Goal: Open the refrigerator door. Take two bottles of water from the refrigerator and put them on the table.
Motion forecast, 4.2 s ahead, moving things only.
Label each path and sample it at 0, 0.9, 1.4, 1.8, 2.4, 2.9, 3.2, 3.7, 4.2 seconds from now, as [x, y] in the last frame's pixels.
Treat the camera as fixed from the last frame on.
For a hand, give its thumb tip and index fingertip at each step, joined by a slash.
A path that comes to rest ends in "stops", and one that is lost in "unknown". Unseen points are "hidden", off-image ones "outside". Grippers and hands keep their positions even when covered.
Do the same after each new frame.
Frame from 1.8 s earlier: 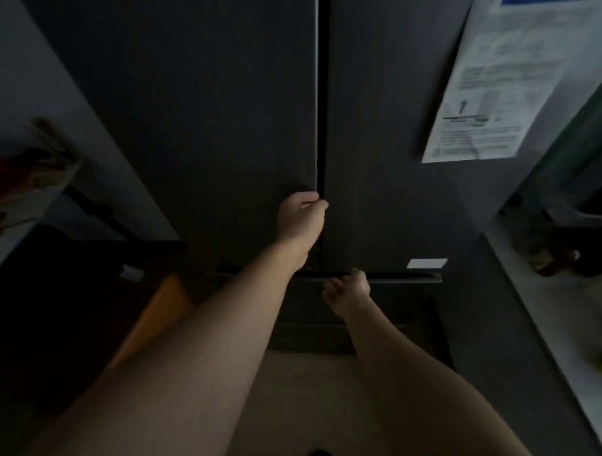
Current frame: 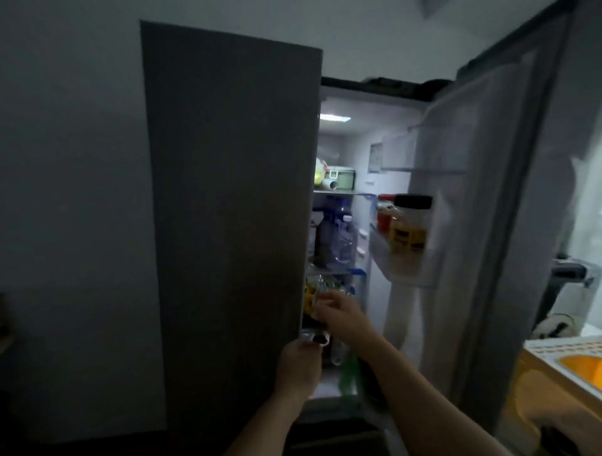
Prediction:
plain dark gray refrigerator door: [235, 235] [224, 213] [224, 222] [174, 214] [138, 196] stops
clear water bottle with white cap: hidden [304, 241] [304, 241] [304, 241] [304, 241] [298, 239] [283, 241] [260, 244] [257, 246]
left hand: [314, 345]/[323, 357] [311, 276]/[306, 257] [310, 299]/[304, 282] [319, 328]/[317, 323] [281, 266]/[280, 266] [281, 250]/[278, 244] [289, 246]/[286, 246] [274, 252]/[262, 244] [275, 252]/[260, 247]
right hand: [313, 307]/[311, 306] [303, 290]/[294, 291] [305, 305]/[302, 311] [315, 324]/[311, 315] [284, 260]/[283, 256] [286, 235]/[298, 234] [286, 229]/[285, 238] [283, 230]/[300, 231] [289, 218]/[296, 220]

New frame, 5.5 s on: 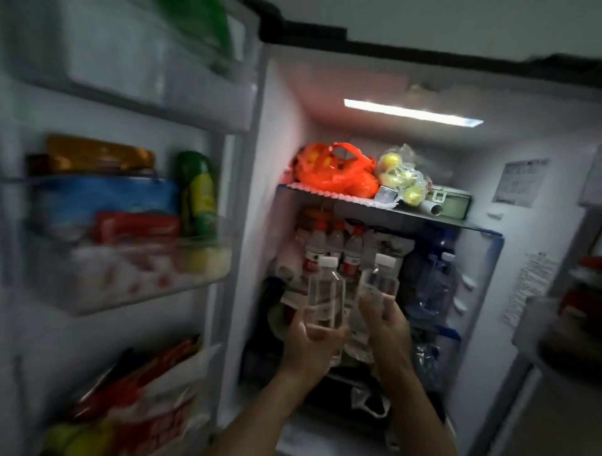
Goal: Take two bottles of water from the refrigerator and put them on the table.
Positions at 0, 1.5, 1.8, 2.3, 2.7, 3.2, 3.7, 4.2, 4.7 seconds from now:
clear water bottle with white cap: [325, 303] hidden outside outside outside outside outside outside hidden
clear water bottle with white cap: [376, 299] hidden outside outside outside outside outside outside hidden

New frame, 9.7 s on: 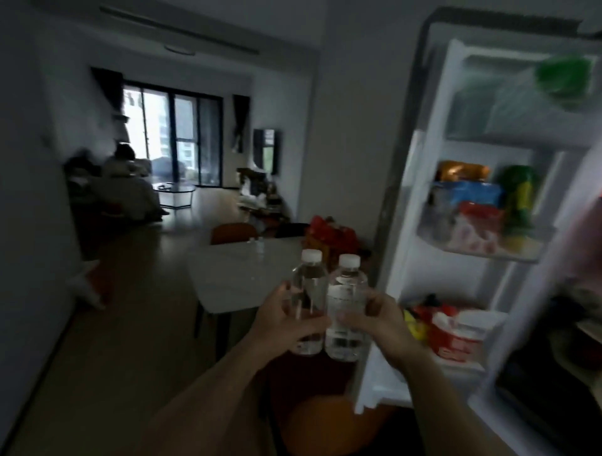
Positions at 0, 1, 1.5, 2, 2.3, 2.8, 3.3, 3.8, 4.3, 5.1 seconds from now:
clear water bottle with white cap: [309, 303] [237, 234] [249, 249] [254, 253] stops
clear water bottle with white cap: [346, 307] [259, 233] [265, 248] stops
left hand: [330, 324]/[311, 296] [246, 241]/[235, 235] [255, 254]/[248, 250] [260, 257]/[252, 255] [260, 255]/[251, 254] [262, 250]/[250, 249] [263, 205]/[262, 210] [309, 224]/[305, 228] [492, 323]/[491, 330] outside
right hand: [337, 318]/[337, 303] [253, 237]/[260, 232] [260, 252]/[265, 248] [258, 255]/[262, 251] [258, 256]/[262, 252] [263, 249]/[267, 247] [285, 205]/[284, 211] [321, 231]/[315, 235] [588, 344]/[561, 360] outside

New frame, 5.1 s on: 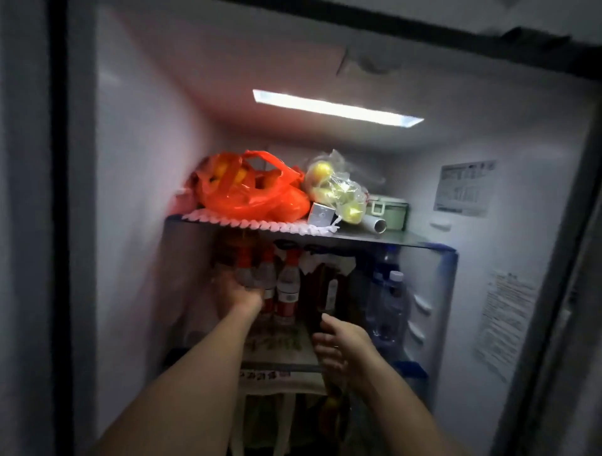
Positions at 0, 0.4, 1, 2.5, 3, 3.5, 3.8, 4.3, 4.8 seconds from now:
water bottle with red cap and label: [243, 280] [245, 282] [266, 302] hidden hidden hidden hidden hidden hidden
water bottle with red cap and label: [288, 287] [289, 284] [298, 306] hidden hidden hidden hidden hidden hidden
left hand: [262, 287]/[240, 280] [266, 289]/[237, 265] [285, 329]/[260, 304] unknown
right hand: [322, 319]/[316, 328] [279, 289]/[290, 292] [285, 329]/[292, 313] unknown

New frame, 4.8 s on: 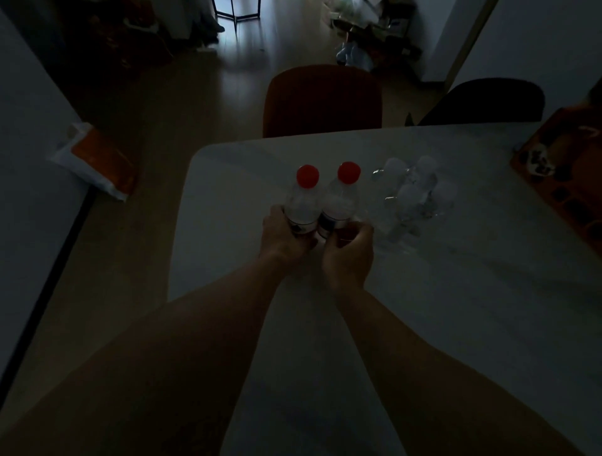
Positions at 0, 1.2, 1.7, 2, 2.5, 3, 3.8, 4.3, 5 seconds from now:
water bottle with red cap and label: [303, 203] [313, 195] [333, 218] [333, 218] hidden hidden hidden hidden hidden
left hand: [314, 238]/[293, 218] [329, 222]/[306, 224] unknown

